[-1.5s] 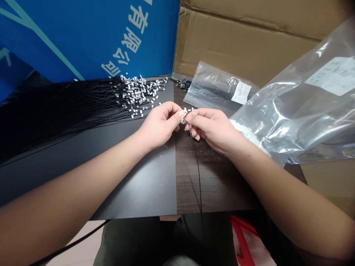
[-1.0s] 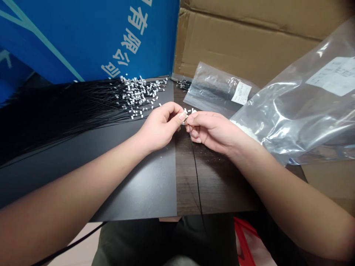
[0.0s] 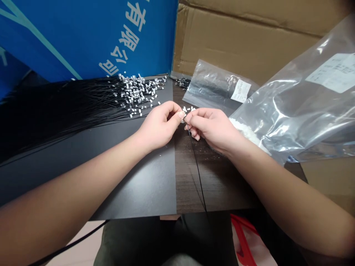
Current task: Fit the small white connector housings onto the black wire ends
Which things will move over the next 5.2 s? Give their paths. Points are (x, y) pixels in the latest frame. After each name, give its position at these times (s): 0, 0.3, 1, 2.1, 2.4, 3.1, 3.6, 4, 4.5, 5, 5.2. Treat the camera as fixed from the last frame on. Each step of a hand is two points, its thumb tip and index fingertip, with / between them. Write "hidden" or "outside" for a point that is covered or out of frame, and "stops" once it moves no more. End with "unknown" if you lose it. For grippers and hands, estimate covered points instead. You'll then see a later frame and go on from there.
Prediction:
thin black wire pair: (199, 174) (199, 173) (199, 173) (199, 172) (198, 172) (197, 172) (181, 172) stops

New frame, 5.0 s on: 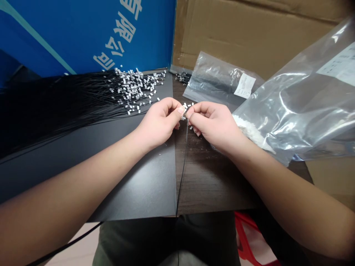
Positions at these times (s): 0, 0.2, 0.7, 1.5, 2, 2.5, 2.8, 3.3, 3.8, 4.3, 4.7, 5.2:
thin black wire pair: (182, 171) (183, 172) (185, 172) (188, 173) (189, 173) (190, 172) (190, 172) (190, 173) (190, 173) (188, 172) stops

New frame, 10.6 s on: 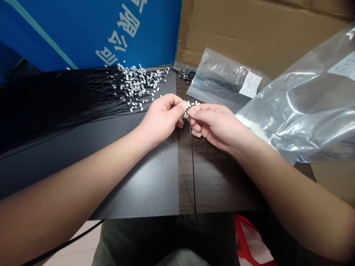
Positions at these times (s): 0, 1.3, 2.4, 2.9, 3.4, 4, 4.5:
small white connector housing: (186, 106) (188, 102) (194, 106) (194, 106) (194, 107) stops
thin black wire pair: (194, 168) (187, 167) (149, 166) (144, 166) (145, 166) (148, 166) (148, 166)
left hand: (189, 106)/(185, 111) (195, 102)/(190, 110) (191, 114)/(187, 119) (195, 112)/(188, 117) (192, 112)/(188, 117) stops
right hand: (184, 117)/(193, 119) (191, 105)/(188, 106) (191, 108)/(194, 112) (191, 105)/(197, 114) (190, 109)/(198, 115) stops

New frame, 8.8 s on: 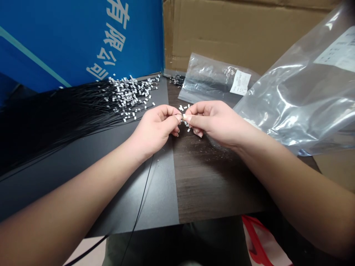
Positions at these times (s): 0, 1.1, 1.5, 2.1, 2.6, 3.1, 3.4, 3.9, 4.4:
thin black wire pair: (148, 174) (148, 174) (148, 174) (148, 175) (148, 175) (148, 175) (149, 175) (160, 181) (159, 184)

